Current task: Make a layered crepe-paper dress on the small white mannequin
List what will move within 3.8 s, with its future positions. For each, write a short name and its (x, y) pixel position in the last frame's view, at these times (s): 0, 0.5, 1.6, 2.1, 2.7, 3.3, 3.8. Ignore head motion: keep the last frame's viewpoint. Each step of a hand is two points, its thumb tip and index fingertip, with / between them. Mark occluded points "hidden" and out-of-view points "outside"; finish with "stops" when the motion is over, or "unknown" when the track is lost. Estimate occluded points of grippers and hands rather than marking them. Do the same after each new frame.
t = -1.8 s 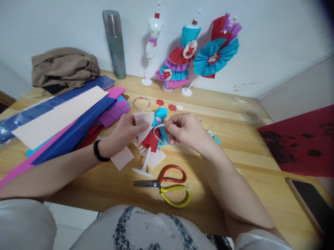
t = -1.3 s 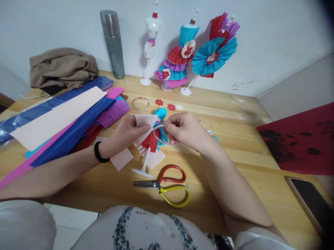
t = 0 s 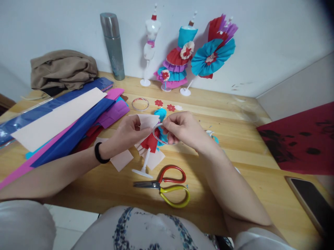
small white mannequin in a turquoise and red paper dress: (151, 141) (151, 141) (151, 141) (152, 141) (145, 137) (137, 137) (145, 122)
pale pink crepe-paper strip: (148, 124) (148, 122) (144, 130) (144, 132) (143, 125) (140, 127) (140, 127)
left hand: (158, 130)/(158, 132) (157, 129)/(160, 130) (143, 147)/(130, 158) (149, 166)/(135, 166) (146, 155)/(131, 157) (130, 155)/(118, 162) (128, 130)/(132, 130)
right hand: (161, 125)/(167, 135) (158, 124)/(164, 133) (158, 126)/(165, 133) (157, 126)/(164, 133) (161, 123)/(164, 131) (161, 123)/(158, 127) (161, 127)/(158, 131)

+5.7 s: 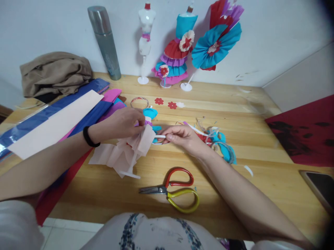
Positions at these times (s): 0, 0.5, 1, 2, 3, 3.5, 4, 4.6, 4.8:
pale pink crepe-paper strip: (144, 140) (151, 153) (147, 149) (146, 149) (149, 150) (149, 150) (149, 149) (148, 152) (149, 152)
left hand: (143, 126)/(141, 130) (143, 163)/(143, 160) (150, 130)/(136, 131) (143, 122)/(144, 123) (147, 132)/(151, 137) (148, 135)/(151, 137) (146, 133)/(152, 136) (146, 134)/(153, 138) (149, 137)/(152, 139)
right hand: (164, 136)/(158, 137) (164, 139)/(162, 141) (163, 139)/(161, 141) (161, 139)/(159, 142) (165, 138)/(161, 140) (161, 139)/(164, 142) (164, 138)/(166, 145) (163, 139)/(165, 147) (163, 140)/(165, 147)

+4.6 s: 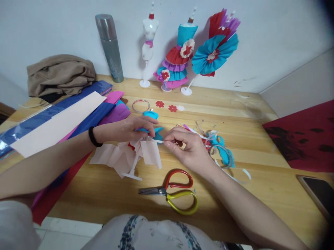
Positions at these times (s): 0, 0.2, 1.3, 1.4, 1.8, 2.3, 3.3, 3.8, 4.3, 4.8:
thin ring with white tape: (158, 141) (158, 141) (158, 143) (158, 143) (158, 143) (159, 141) (161, 139) (162, 137) (160, 134) (159, 131)
pale pink crepe-paper strip: (149, 152) (149, 153) (147, 152) (147, 152) (146, 153) (147, 152) (150, 151) (153, 148) (152, 147) (154, 144)
left hand: (147, 135)/(154, 139) (150, 138)/(153, 140) (147, 136)/(148, 142) (147, 136)/(147, 141) (149, 137)/(150, 143) unknown
right hand: (164, 140)/(166, 148) (164, 141)/(166, 148) (161, 146)/(160, 150) (161, 146)/(160, 149) (159, 147)/(158, 149) (158, 147)/(157, 150) (156, 149)/(154, 149) (161, 145)/(159, 145) (165, 139)/(162, 140) (168, 134)/(166, 135)

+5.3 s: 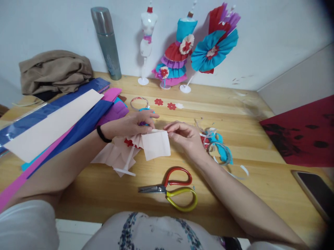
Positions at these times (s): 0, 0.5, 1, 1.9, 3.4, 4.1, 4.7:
thin ring with white tape: (158, 129) (162, 130) stops
right hand: (166, 134)/(168, 134) (169, 134)/(171, 135) (173, 128)/(170, 126) unknown

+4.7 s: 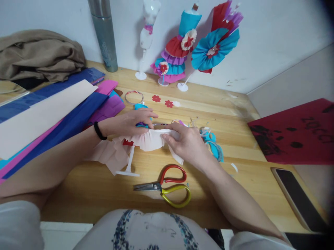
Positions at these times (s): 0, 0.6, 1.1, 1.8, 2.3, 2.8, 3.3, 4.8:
thin ring with white tape: (161, 127) (161, 127) (162, 128) (162, 133) (162, 134) (161, 132) stops
pale pink crepe-paper strip: (153, 140) (154, 141) (154, 141) (157, 143) (159, 145) (159, 144) (158, 143) (154, 145)
right hand: (165, 135)/(161, 127) (165, 136)/(161, 129) (168, 135)/(166, 125) (167, 146)/(164, 128) (167, 153)/(160, 127) (169, 154)/(161, 130) (170, 141)/(171, 140) (161, 144)/(158, 134)

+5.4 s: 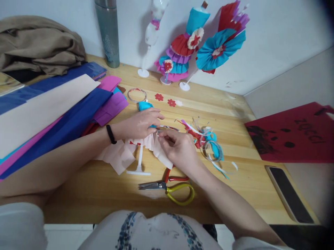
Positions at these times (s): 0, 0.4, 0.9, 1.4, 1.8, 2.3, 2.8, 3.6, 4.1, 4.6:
right hand: (161, 138)/(156, 138) (158, 136)/(155, 137) (162, 134)/(161, 136) (162, 133)/(160, 130) (163, 138)/(164, 135) (165, 132)/(163, 136) (165, 132)/(164, 133) (168, 138)/(169, 136) (168, 137)/(166, 139) (169, 141)/(171, 141)

